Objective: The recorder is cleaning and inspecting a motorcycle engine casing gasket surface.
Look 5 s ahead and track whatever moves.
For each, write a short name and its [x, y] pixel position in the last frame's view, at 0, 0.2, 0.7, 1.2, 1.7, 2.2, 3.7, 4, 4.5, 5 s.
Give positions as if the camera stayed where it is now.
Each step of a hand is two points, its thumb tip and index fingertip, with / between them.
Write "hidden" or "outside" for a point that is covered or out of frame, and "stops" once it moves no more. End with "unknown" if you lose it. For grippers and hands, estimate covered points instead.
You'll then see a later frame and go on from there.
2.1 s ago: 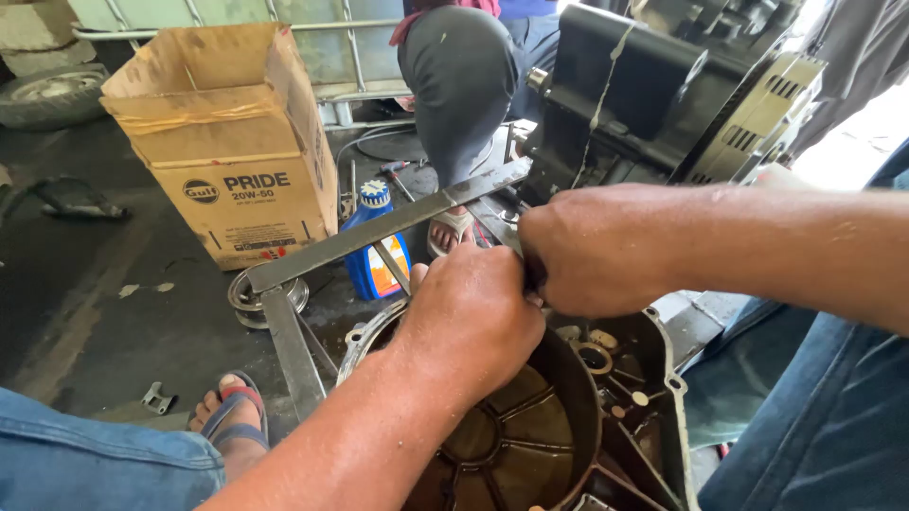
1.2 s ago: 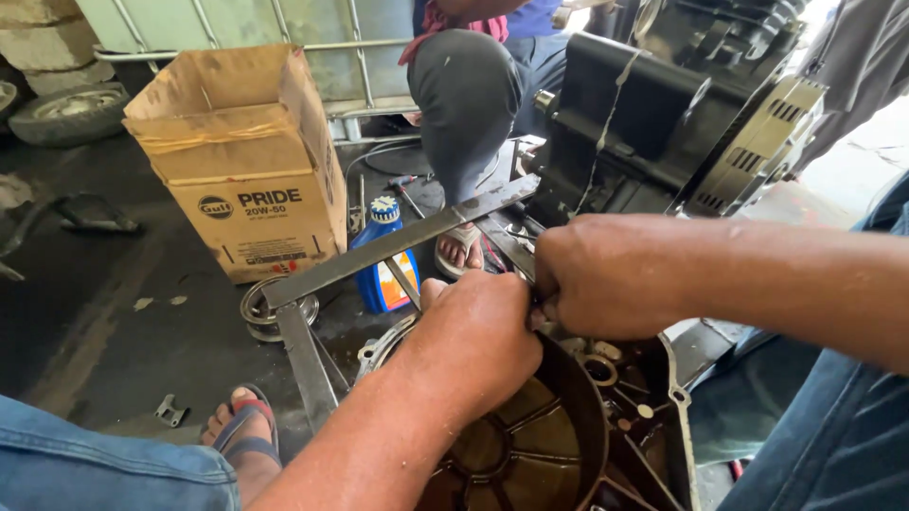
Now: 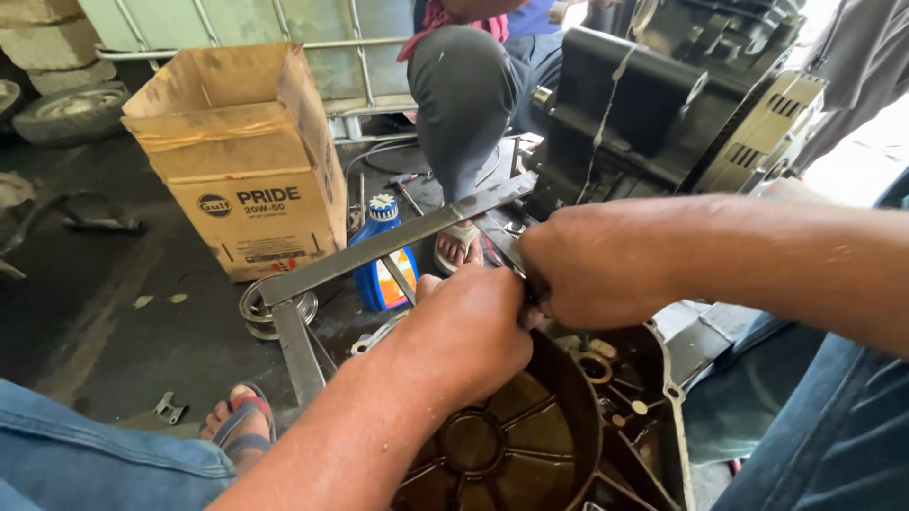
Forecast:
small metal scraper blade: hidden hidden hidden hidden hidden hidden [527, 308] [524, 305] [546, 288] [566, 272]
left hand: [509, 332]/[507, 324] [504, 332]/[507, 324] [501, 318]/[492, 313] [489, 331]/[497, 325] [509, 315]/[506, 316] [506, 311]/[500, 307] [526, 331]/[501, 309] [529, 329]/[507, 308] [496, 295]/[494, 289] [501, 306]/[511, 287]
right hand: [536, 327]/[566, 309] [547, 318]/[570, 312] [551, 308]/[565, 301] [561, 310]/[570, 307] [564, 303]/[562, 293] [540, 315]/[558, 310] [558, 311]/[562, 328] [529, 314]/[555, 313] [522, 317]/[546, 306] [573, 257]/[578, 281]

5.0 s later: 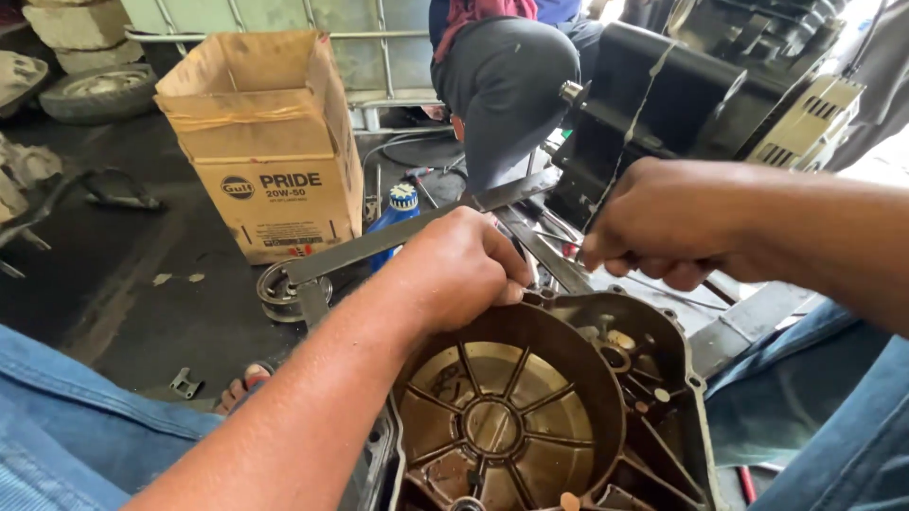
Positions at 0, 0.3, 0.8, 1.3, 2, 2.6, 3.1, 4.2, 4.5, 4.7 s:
small metal scraper blade: [579, 265] [554, 274] [551, 292] hidden hidden [544, 290] [543, 287] [550, 284] stops
left hand: [514, 295]/[524, 277] [521, 296]/[519, 284] [536, 309]/[533, 296] [524, 306]/[511, 290] [533, 304]/[512, 290] [549, 296]/[542, 277] [554, 303]/[505, 300] [560, 295]/[508, 300] stops
right hand: [587, 251]/[591, 275] [564, 279]/[568, 292] [567, 300]/[566, 307] [557, 290]/[569, 305] [559, 294]/[568, 298] [564, 294]/[547, 289] [566, 291]/[565, 292] [586, 279]/[559, 281] [589, 279]/[566, 291] [593, 281]/[563, 291]

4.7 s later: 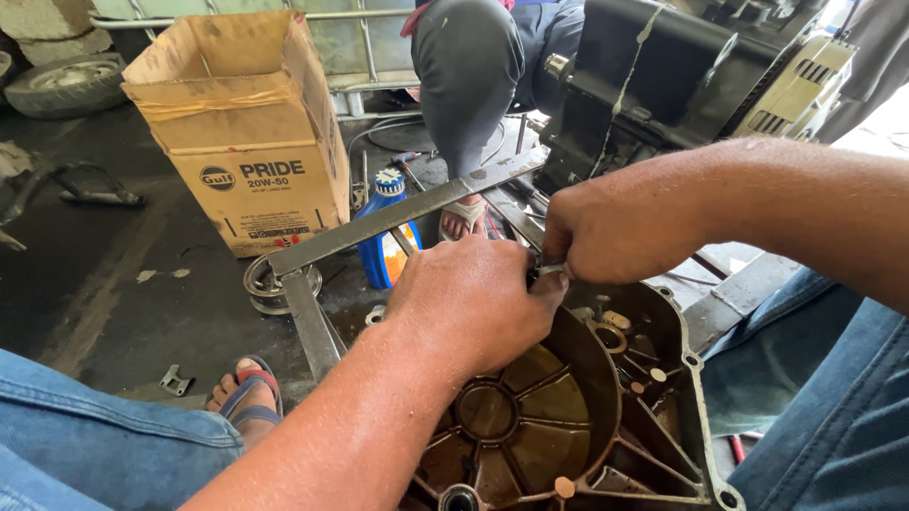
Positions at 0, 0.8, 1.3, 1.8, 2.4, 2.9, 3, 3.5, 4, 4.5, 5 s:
left hand: [561, 282]/[511, 289] [562, 284]/[507, 288] [562, 287]/[511, 288] [563, 285]/[514, 285] [568, 287]/[510, 285] [561, 280]/[512, 282] [566, 286]/[526, 269] [560, 284]/[517, 288] [571, 288]/[537, 292] [565, 286]/[539, 290] [565, 284]/[542, 283]
right hand: [594, 266]/[563, 277] [595, 270]/[564, 280] [594, 270]/[567, 281] [590, 270]/[573, 284] [597, 271]/[577, 280] [589, 275]/[578, 282] [586, 271]/[571, 275] [590, 277]/[578, 290] [587, 279]/[587, 289] stops

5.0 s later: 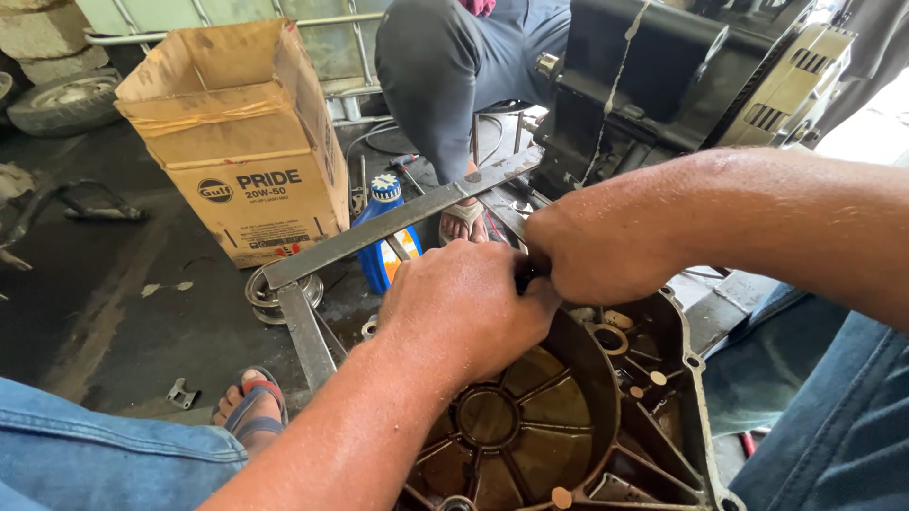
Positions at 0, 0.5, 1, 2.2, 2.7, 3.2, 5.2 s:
small metal scraper blade: hidden [547, 276] hidden hidden hidden [548, 234] [546, 245]
left hand: [550, 289]/[529, 288] [553, 288]/[511, 296] [557, 283]/[508, 286] [550, 263]/[523, 280] [553, 264]/[516, 279] [557, 261]/[507, 266] [551, 259]/[508, 268]
right hand: [573, 283]/[576, 292] [572, 284]/[555, 283] [575, 278]/[567, 286] [628, 193]/[613, 186] unknown

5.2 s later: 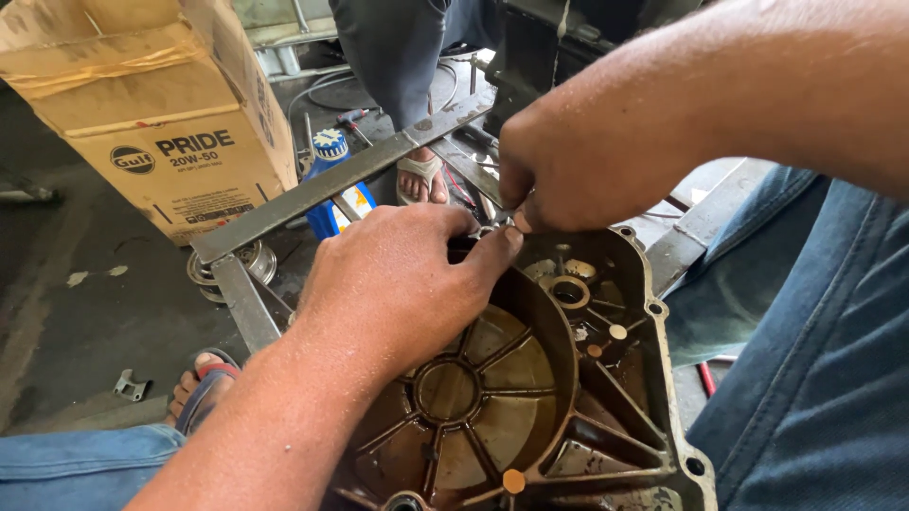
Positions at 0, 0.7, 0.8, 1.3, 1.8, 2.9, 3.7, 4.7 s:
left hand: [512, 236]/[464, 247] [512, 235]/[467, 248] [511, 238]/[468, 244] [509, 236]/[468, 246] [510, 239]/[474, 248] [493, 244]/[475, 247] [520, 238]/[482, 255] [500, 243]/[471, 227]
right hand: [541, 214]/[555, 220] [569, 128]/[572, 138] [577, 140]/[578, 149] [581, 179]/[580, 185] [587, 198]/[584, 203] [587, 190]/[575, 201] [563, 230]/[532, 234] [571, 243]/[585, 233]

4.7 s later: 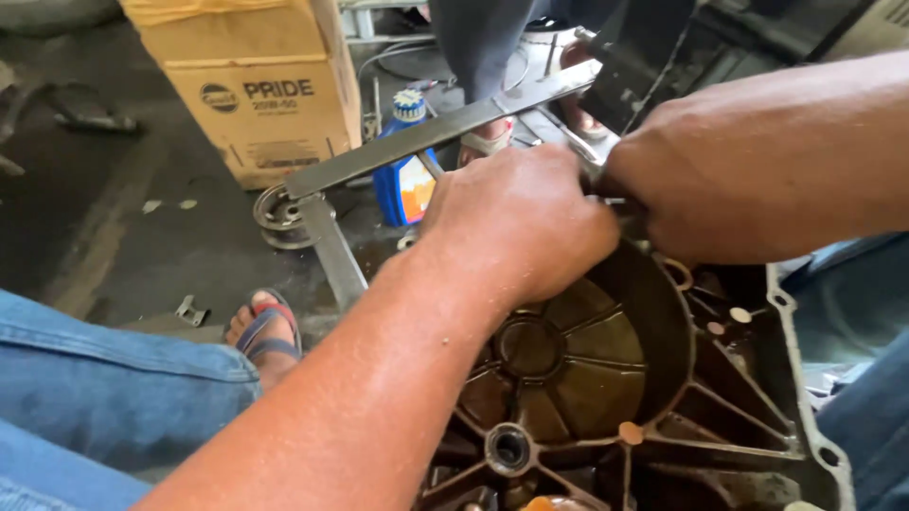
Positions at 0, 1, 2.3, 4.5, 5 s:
left hand: [603, 214]/[565, 199] [593, 199]/[568, 213] [588, 200]/[567, 221] [582, 199]/[565, 214] [596, 199]/[573, 215]
right hand: [668, 227]/[683, 220] [656, 197]/[625, 207] [671, 215]/[643, 209] unknown

